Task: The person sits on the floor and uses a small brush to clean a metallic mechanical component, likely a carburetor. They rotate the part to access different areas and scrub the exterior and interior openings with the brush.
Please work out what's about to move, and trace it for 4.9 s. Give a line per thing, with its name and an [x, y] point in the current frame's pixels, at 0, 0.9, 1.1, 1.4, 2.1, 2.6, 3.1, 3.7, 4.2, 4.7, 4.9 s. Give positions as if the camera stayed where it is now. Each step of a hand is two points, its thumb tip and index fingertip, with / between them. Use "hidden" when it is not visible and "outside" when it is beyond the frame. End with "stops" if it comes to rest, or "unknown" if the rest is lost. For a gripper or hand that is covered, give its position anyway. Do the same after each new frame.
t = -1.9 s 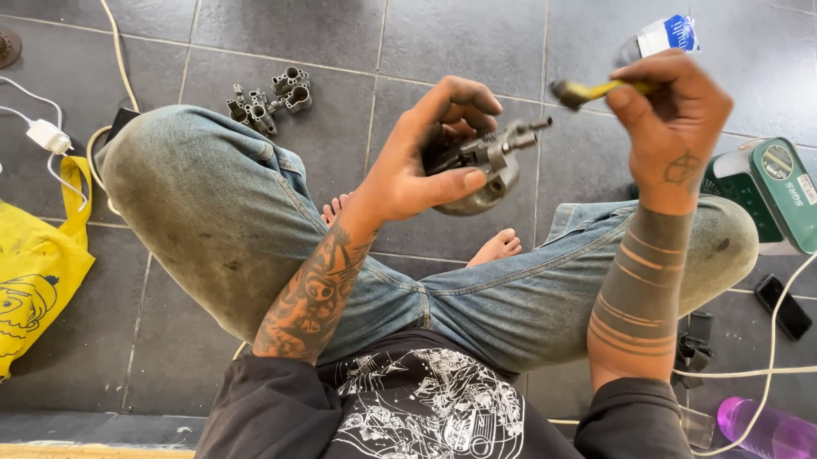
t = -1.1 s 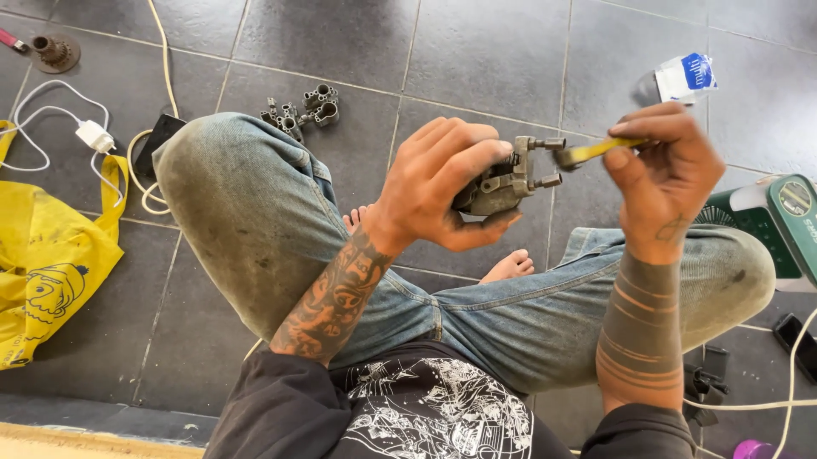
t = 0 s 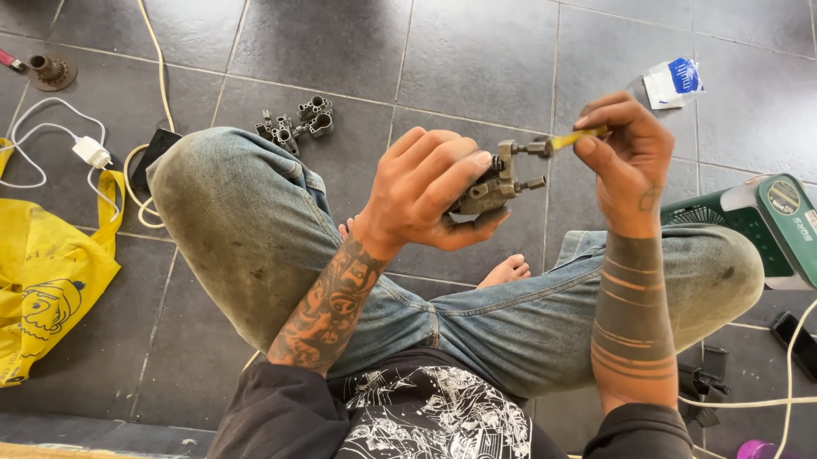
grey metal carburetor part with two prongs: [488, 185] [473, 179] [497, 194] [469, 174] [470, 148] [475, 148] [480, 147] [459, 132] [468, 141] [453, 143] [455, 158]
small yellow-handled brush: [581, 135] [591, 132] [542, 155] [563, 141] [525, 131] [510, 133] [516, 137] [558, 132] [514, 132] [578, 106] [552, 133]
left hand: [506, 206]/[491, 156] [500, 205]/[474, 141] [522, 220]/[496, 153] [501, 199]/[458, 132] [489, 152]/[449, 90] [496, 157]/[464, 92] [508, 161]/[473, 94] [486, 150]/[445, 86] [488, 155]/[456, 94] [435, 120]/[452, 89] [439, 113]/[478, 103]
right hand: [574, 140]/[579, 129] [576, 136]/[589, 123] [540, 157]/[538, 144] [549, 144]/[564, 128] [526, 140]/[525, 124] [519, 153]/[520, 132] [519, 157]/[519, 144] [562, 142]/[554, 129] [523, 148]/[522, 135] [582, 118]/[583, 110] [558, 134]/[558, 128]

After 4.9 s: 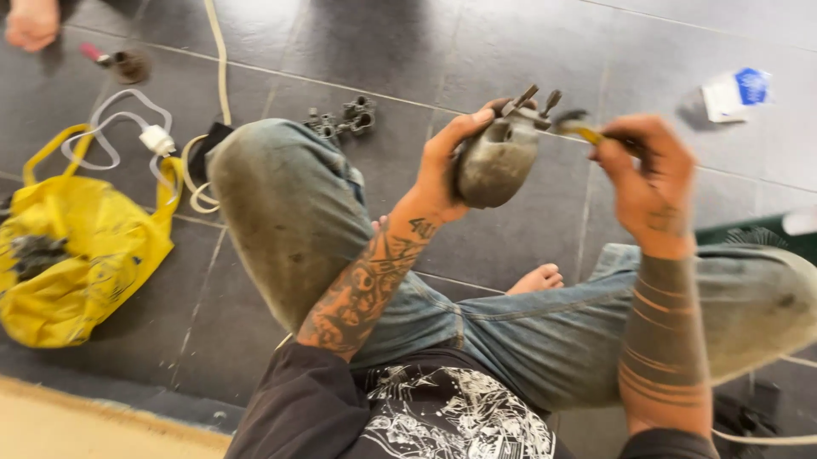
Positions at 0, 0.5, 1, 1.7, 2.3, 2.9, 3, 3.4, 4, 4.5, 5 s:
grey metal carburetor part with two prongs: [498, 159] [502, 165] [516, 160] [522, 175] [511, 174] [500, 156] [501, 164] [554, 225] [555, 227] [556, 226] [532, 166]
small yellow-handled brush: [600, 139] [619, 121] [610, 137] [592, 164] [603, 162] [572, 117] [602, 106] [641, 177] [638, 171] [609, 181] [573, 143]
left hand: [484, 114]/[524, 105] [491, 120]/[519, 127] [518, 135]/[514, 122] [541, 197]/[512, 158] [531, 204]/[496, 164] [527, 180]/[485, 151] [527, 189]/[486, 158] [559, 245]/[550, 212] [558, 253]/[552, 214] [557, 245]/[552, 208] [553, 191]/[519, 154]
right hand: [606, 140]/[606, 134] [622, 121]/[625, 129] [608, 130]/[614, 137] [605, 150]/[581, 162] [604, 163]/[597, 161] [580, 131]/[580, 132] [608, 117]/[603, 120] [641, 156]/[628, 169] [617, 159]/[638, 176] [593, 160]/[612, 173] [579, 133]/[565, 147]

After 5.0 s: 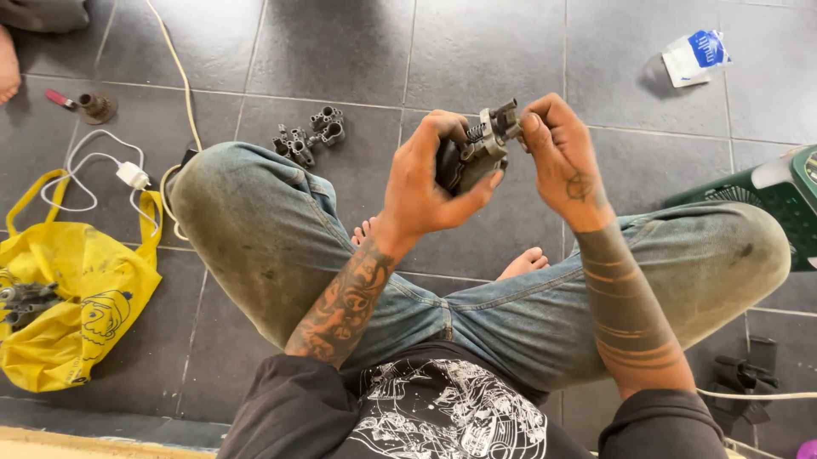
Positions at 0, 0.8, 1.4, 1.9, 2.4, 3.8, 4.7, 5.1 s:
grey metal carburetor part with two prongs: [475, 153] [438, 147] [462, 175] [493, 172] [490, 170] [480, 150] stops
small yellow-handled brush: [521, 125] [539, 110] [570, 163] [589, 161] [604, 159] [539, 123] [535, 136] [534, 128]
left hand: [499, 174]/[462, 143] [455, 152]/[431, 123] [483, 201]/[462, 158] [519, 199]/[502, 137] [507, 192]/[487, 141] [508, 173]/[485, 97] [491, 153]/[467, 92] [489, 148]/[470, 86]
right hand: [524, 115]/[515, 130] [546, 108]/[542, 130] [564, 163]/[572, 183] unknown

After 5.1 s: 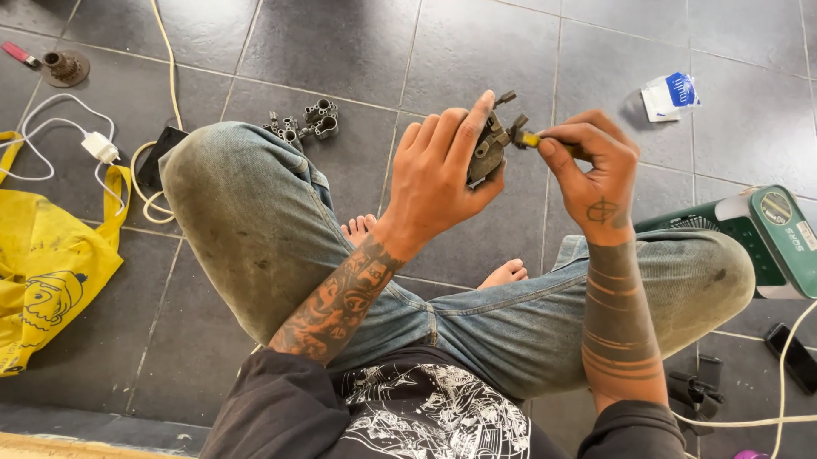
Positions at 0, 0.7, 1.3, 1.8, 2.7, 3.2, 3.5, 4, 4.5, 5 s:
grey metal carburetor part with two prongs: [488, 150] [485, 147] [481, 146] [482, 146] [480, 170] [479, 172] [484, 159] [492, 169] [489, 170] [476, 145]
small yellow-handled brush: [541, 140] [547, 136] [560, 141] [544, 137] [545, 130] [558, 128] [532, 150] [547, 180] [548, 174] [554, 147]
left hand: [499, 154]/[491, 92] [491, 152]/[485, 92] [491, 155]/[482, 94] [495, 162]/[479, 97] [502, 153]/[501, 120] [488, 146]/[499, 132] [510, 179]/[504, 121] [513, 201]/[516, 128] [510, 199]/[510, 124] [484, 160]/[480, 97]
right hand: [542, 134]/[542, 134] [544, 125]/[541, 129] [540, 126]/[540, 128] [529, 126]/[532, 128] [534, 125]/[544, 124] [548, 120]/[558, 121] [544, 136]/[533, 145] [545, 151]/[528, 163] [552, 163]/[538, 169] [561, 153]/[561, 151]

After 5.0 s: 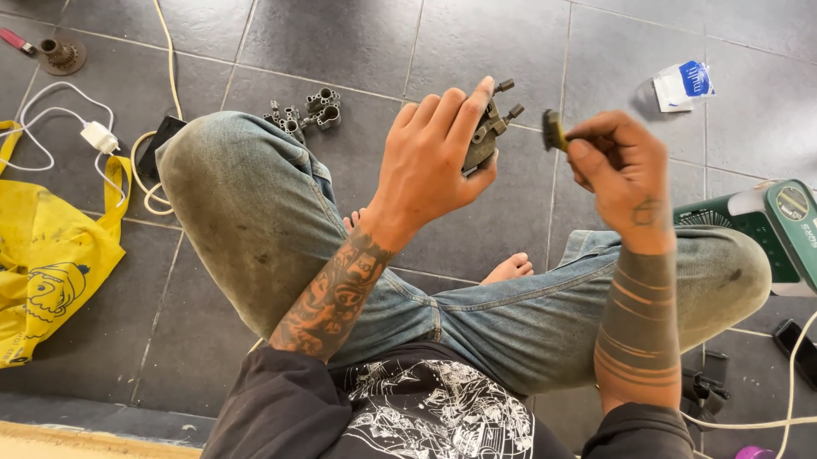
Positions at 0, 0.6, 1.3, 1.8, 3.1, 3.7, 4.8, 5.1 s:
grey metal carburetor part with two prongs: [484, 135] [482, 134] [481, 146] [495, 168] [505, 170] [519, 182] [494, 183] [498, 178]
small yellow-handled brush: [566, 138] [563, 131] [603, 121] [590, 148] [586, 153] [572, 149] [562, 145] [558, 140]
left hand: [492, 151]/[489, 83] [490, 147]/[484, 80] [505, 171]/[495, 97] [518, 195]/[524, 139] [504, 201]/[485, 128] [492, 193]/[499, 133] [510, 211]/[496, 146] [503, 202]/[496, 153]
right hand: [573, 143]/[573, 141] [565, 134]/[571, 135] [600, 115]/[583, 122] [562, 145]/[551, 141] [560, 145]/[557, 142] [549, 142]/[554, 139] [534, 138]/[530, 140] [532, 135]/[529, 144]

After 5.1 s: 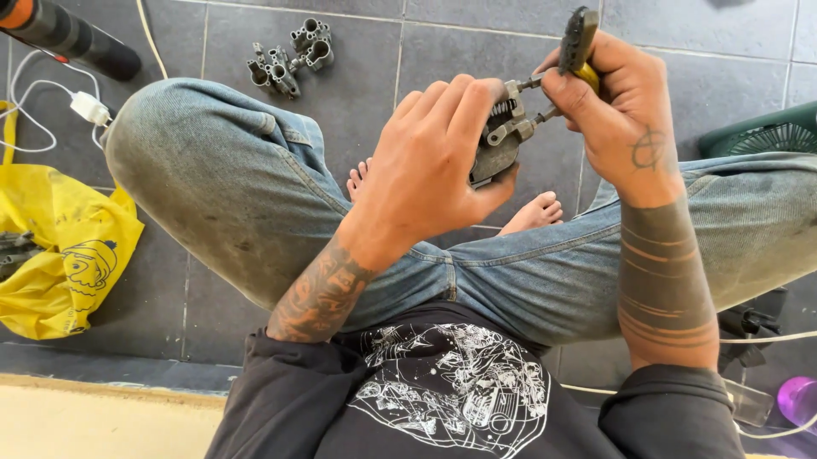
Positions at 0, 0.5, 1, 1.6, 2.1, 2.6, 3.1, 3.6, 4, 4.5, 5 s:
grey metal carburetor part with two prongs: [503, 134] [499, 119] [494, 111] [511, 104] [485, 117] [486, 128] [485, 108] [455, 93] [468, 153] [415, 158] [446, 166]
small yellow-handled brush: [585, 74] [580, 80] [600, 96] [594, 75] [567, 86] [570, 84] [545, 92] [528, 90] [560, 77] [461, 185] [507, 153]
left hand: [510, 166]/[496, 105] [507, 154]/[488, 105] [503, 165]/[475, 112] [512, 142]/[504, 83] [517, 147]/[495, 82] [506, 143]/[485, 89] [486, 124]/[472, 97] [476, 128]/[449, 79] [487, 163]/[466, 121] [391, 113]/[417, 130] [445, 122]/[464, 139]
right hand: [547, 70]/[545, 81] [541, 71]/[555, 104] [555, 72]/[561, 82] [558, 45]/[568, 76] [527, 71]/[532, 87] [539, 75]/[535, 85] [514, 66]/[524, 103] [493, 59]/[502, 93] [547, 84]/[562, 65] [436, 196]/[438, 176] [469, 166]/[469, 154]

